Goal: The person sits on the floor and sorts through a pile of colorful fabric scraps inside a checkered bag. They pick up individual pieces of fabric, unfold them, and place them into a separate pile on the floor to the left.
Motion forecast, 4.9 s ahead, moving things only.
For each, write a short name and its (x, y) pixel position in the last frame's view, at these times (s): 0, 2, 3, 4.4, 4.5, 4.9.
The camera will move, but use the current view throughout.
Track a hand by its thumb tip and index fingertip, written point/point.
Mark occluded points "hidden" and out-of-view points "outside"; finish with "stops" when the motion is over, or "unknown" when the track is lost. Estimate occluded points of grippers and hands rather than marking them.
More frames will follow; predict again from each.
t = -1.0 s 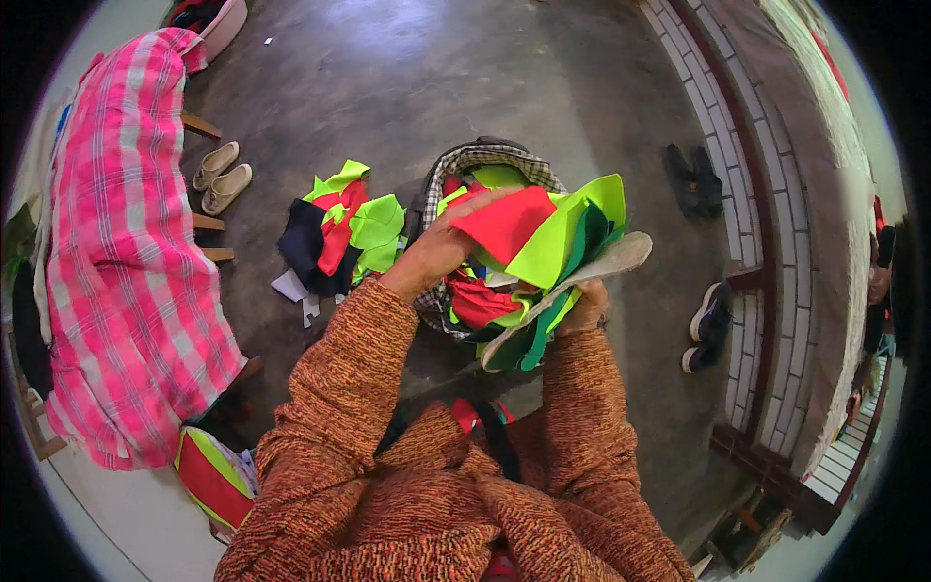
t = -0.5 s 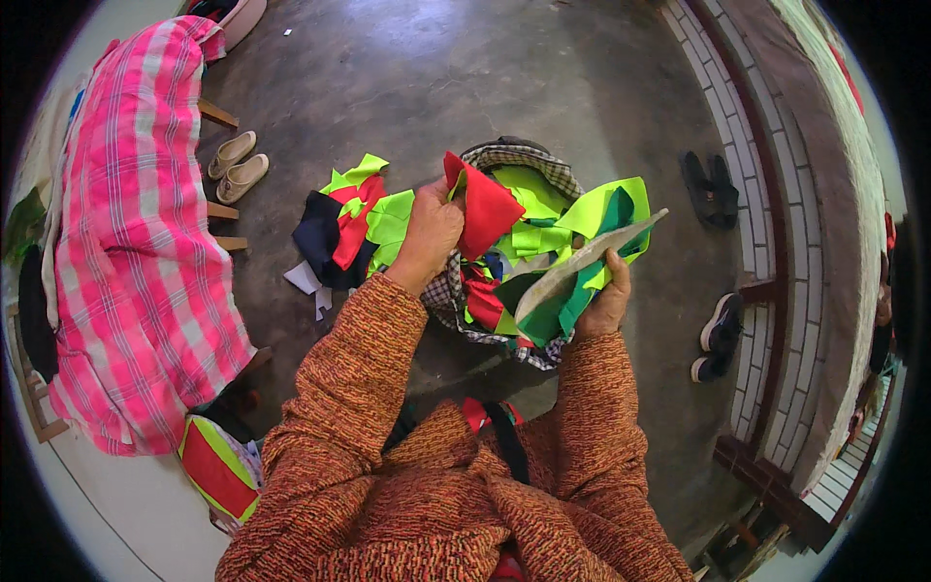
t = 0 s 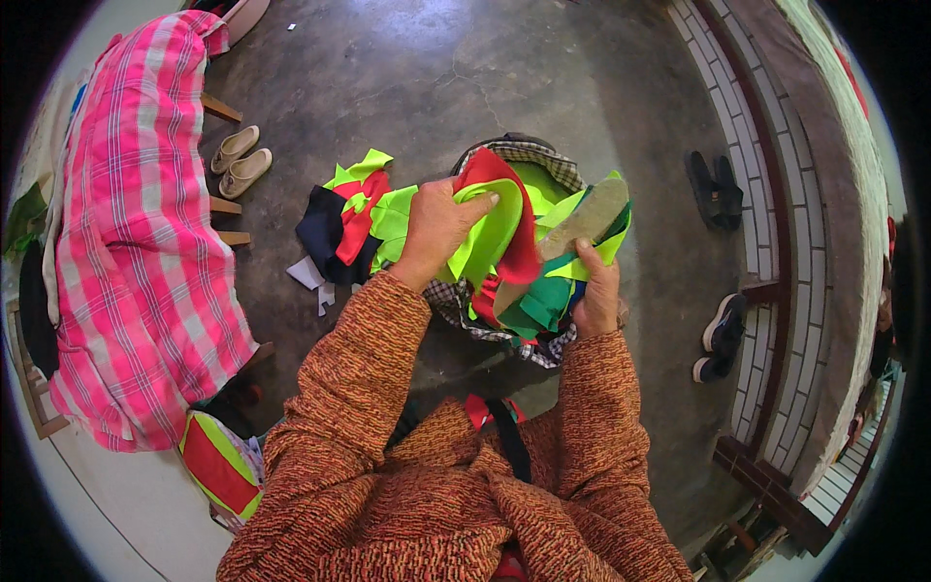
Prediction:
beige shoe insole: (573, 236) (470, 188) (469, 282) (478, 291) (476, 291) (473, 273)
wide red fabric scrap: (515, 218) (497, 202) stops
dark green fabric pieces: (547, 298) (570, 249) (539, 242) (554, 256) (546, 259) (617, 263)
blue fabric scrap: hidden hidden (567, 191) (546, 208) (544, 210) (522, 169)
pointed neon green fabric scrap: (575, 208) (576, 194) (495, 192) (513, 194) (512, 193) (509, 209)
left hand: (491, 197)/(483, 194) (457, 194)/(457, 159) (505, 217)/(497, 214) (519, 199)/(534, 206) (528, 219)/(529, 212) (499, 189)/(503, 173)
right hand: (581, 241)/(584, 226) (609, 248)/(592, 226) (594, 235)/(581, 208) (581, 248)/(581, 231) (574, 249)/(574, 235) (651, 249)/(634, 225)

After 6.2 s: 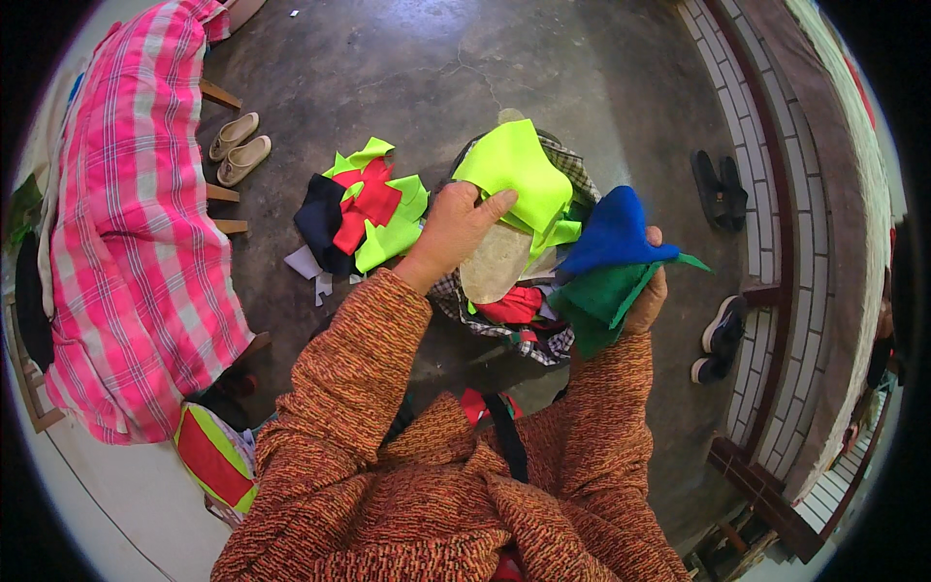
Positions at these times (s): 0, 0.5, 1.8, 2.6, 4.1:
beige shoe insole: (496, 255) (512, 300) hidden (324, 231) (324, 231)
dark green fabric pieces: (604, 298) (574, 268) (376, 238) stops
blue fabric scrap: (617, 233) (587, 218) (362, 217) stops
pointed neon green fabric scrap: (518, 178) (551, 200) (350, 203) stops
bunch of neon green fabric scraps: hidden hidden (512, 243) (522, 243) (641, 270)
left hand: (514, 199)/(509, 195) (564, 256)/(552, 228) (336, 172)/(312, 148) (394, 159)/(377, 138) (529, 215)/(531, 199)
right hand: (658, 247)/(645, 227) (597, 237)/(599, 218) (598, 234)/(600, 227) (531, 257)/(533, 245) (654, 306)/(644, 257)

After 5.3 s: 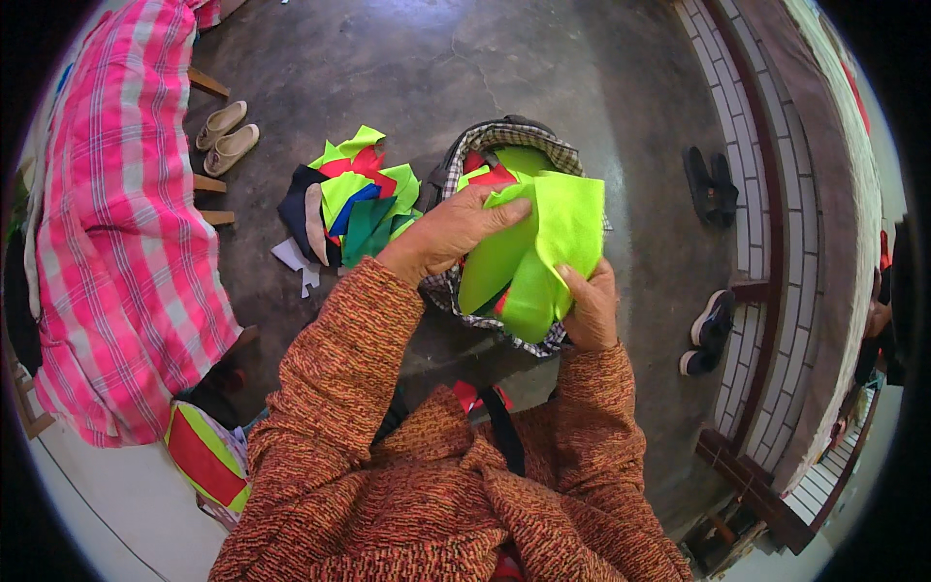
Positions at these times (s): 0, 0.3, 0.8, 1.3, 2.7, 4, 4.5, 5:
bunch of neon green fabric scraps: (560, 247) (612, 265) (594, 265) (585, 249) (503, 275) (585, 230) (353, 205) (353, 205)
dark green fabric strip: hidden (565, 237) (470, 221) stops
left hand: (525, 199)/(540, 195) (493, 163)/(514, 171) (514, 189)/(523, 177) (522, 238)/(525, 222) (454, 158)/(462, 160) (537, 230)/(528, 216) (430, 150)/(424, 133) (426, 144)/(425, 128)
right hand: (565, 264)/(562, 234) (639, 249)/(615, 228) (608, 256)/(585, 238) (622, 233)/(600, 209) (524, 265)/(516, 250) (581, 222)/(563, 206) (406, 240)/(426, 201) (493, 279)/(500, 237)

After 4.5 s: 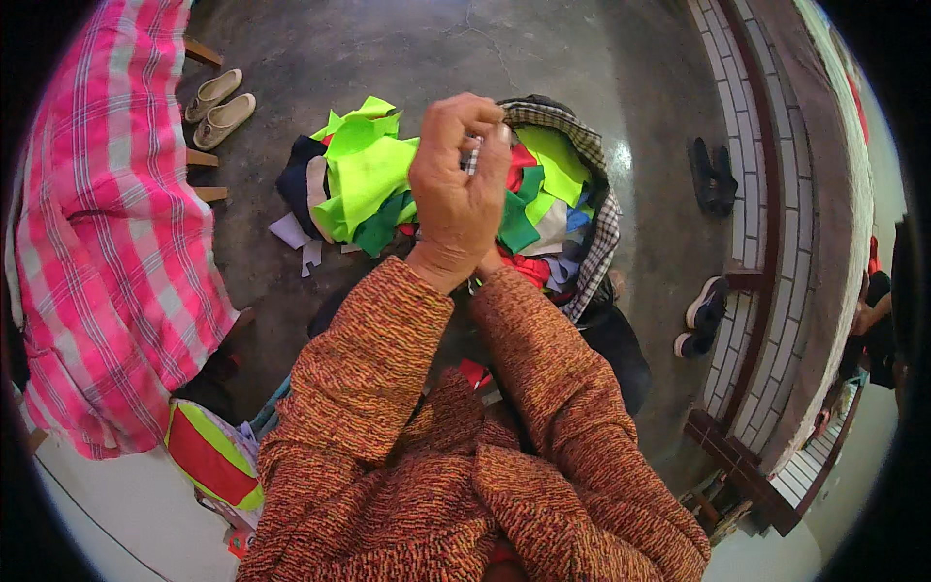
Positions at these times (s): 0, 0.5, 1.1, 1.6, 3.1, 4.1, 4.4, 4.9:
long red fabric strip: (527, 271) (527, 271) (567, 252) (659, 255) (625, 246) (622, 247) (598, 218) (595, 283)
off-white fabric scrap: (548, 228) (548, 228) hidden hidden (617, 183) (707, 224) (615, 271) (547, 247)
dark green fabric strip: (519, 211) (519, 211) (555, 196) (662, 197) (690, 229) (711, 188) (696, 255) (623, 242)
left hand: (504, 131)/(500, 112) (494, 123)/(494, 105) (511, 126)/(511, 120) (598, 249)/(602, 193) (550, 149)/(568, 144) (482, 106)/(503, 111) (543, 145)/(565, 152) (597, 200)/(609, 204)
right hand: (426, 217)/(448, 178) (505, 259)/(515, 217) (584, 235)/(588, 211) (645, 241)/(640, 200) (635, 248)/(661, 187) (717, 258)/(702, 222) (631, 261)/(631, 220) (573, 252)/(570, 221)

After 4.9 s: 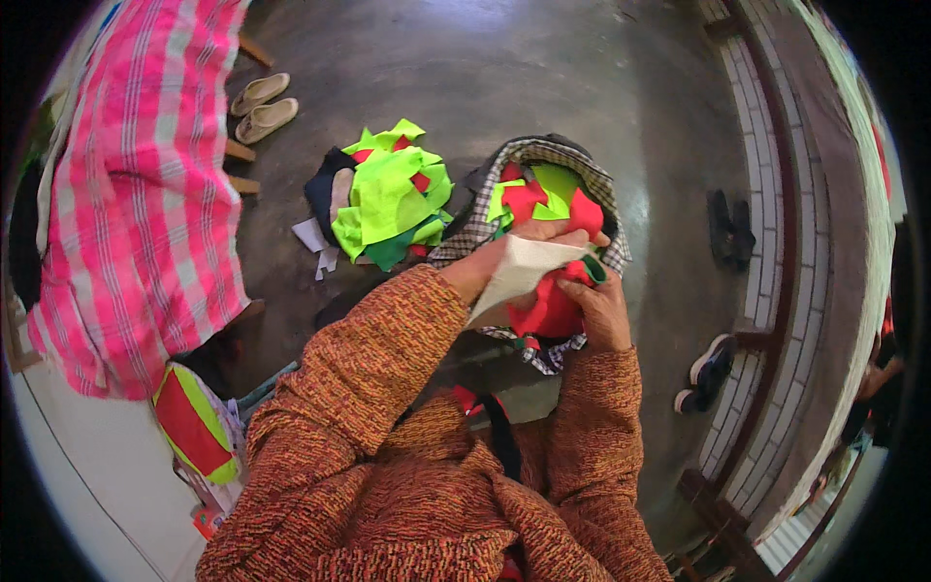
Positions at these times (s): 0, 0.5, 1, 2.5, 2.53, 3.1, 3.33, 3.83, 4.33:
wide red fabric scrap: (524, 198) (524, 198) (524, 198) (524, 198) (524, 198) (524, 198) (524, 198) (524, 198) (531, 220)
long red fabric strip: (553, 303) (495, 208) (357, 220) stops
off-white fabric scrap: (521, 269) (467, 220) (337, 175) stops
dark green fabric strip: (592, 269) (484, 241) (407, 225) stops
folded neon green fabric scrap: hidden hidden (538, 182) (538, 182) (538, 182) (538, 182) (532, 191) (532, 164) (512, 186)
left hand: (583, 233)/(599, 239) (566, 226)/(569, 193) (465, 135)/(472, 112) (490, 130)/(502, 125) (486, 130)/(497, 125) (500, 137)/(509, 134) (490, 134)/(499, 134) (483, 139)/(495, 140) (486, 139)/(498, 144)
right hand: (561, 284)/(562, 254) (536, 209)/(541, 195) (519, 242)/(541, 225) (553, 288)/(588, 281) (548, 285)/(587, 273) (576, 278)/(572, 258) (574, 252)/(587, 239) (539, 236)/(558, 201) (588, 257)/(575, 231)

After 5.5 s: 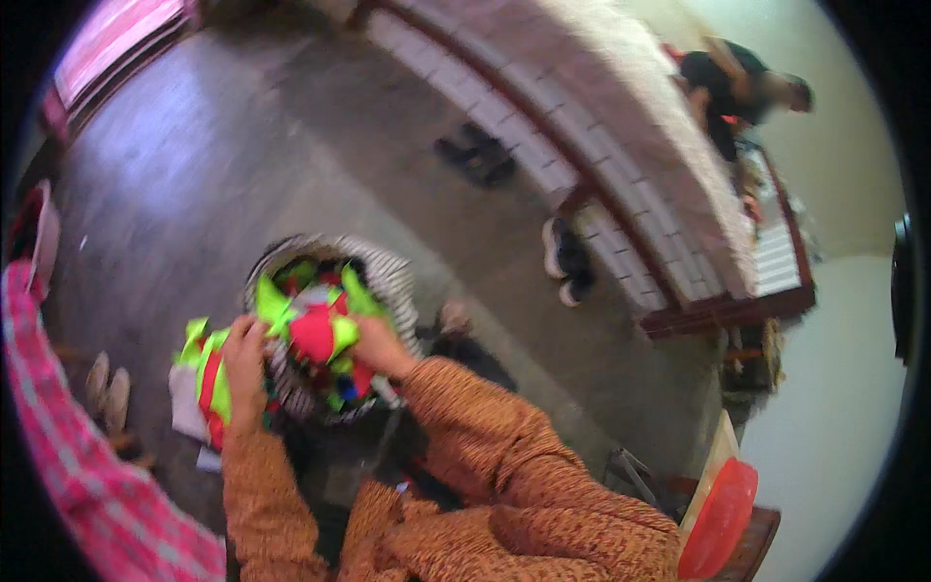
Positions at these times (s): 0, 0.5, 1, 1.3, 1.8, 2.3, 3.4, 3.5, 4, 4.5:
wide red fabric scrap: (313, 333) (296, 331) (277, 350) (288, 336) (303, 300) (283, 362) (271, 324) (272, 323) (275, 339) (259, 326)
dark green fabric scrap: hidden hidden (337, 331) (325, 322) (298, 320) (311, 312) (364, 292) (366, 298) (350, 288) (350, 303)
folded neon green fabric scrap: (343, 333) (244, 380) (206, 436) (212, 408) (217, 374) (217, 361) (227, 352) (227, 352) (228, 347) (213, 351)
left hand: (257, 324)/(264, 323) (305, 333)/(304, 326) (309, 336)/(305, 302) (296, 332)/(297, 311) (275, 317)/(278, 314) (290, 318)/(298, 314) (288, 331)/(279, 291) (286, 335)/(276, 292) (301, 337)/(303, 313) (286, 330)/(280, 307)
right hand: (347, 344)/(339, 326) (352, 318)/(343, 306) (354, 319)/(341, 308) (357, 308)/(347, 301) (368, 289)/(360, 289) (357, 298)/(355, 284) (378, 282)/(382, 262) (373, 288)/(378, 261) (351, 304)/(349, 265) (361, 292)/(365, 257)

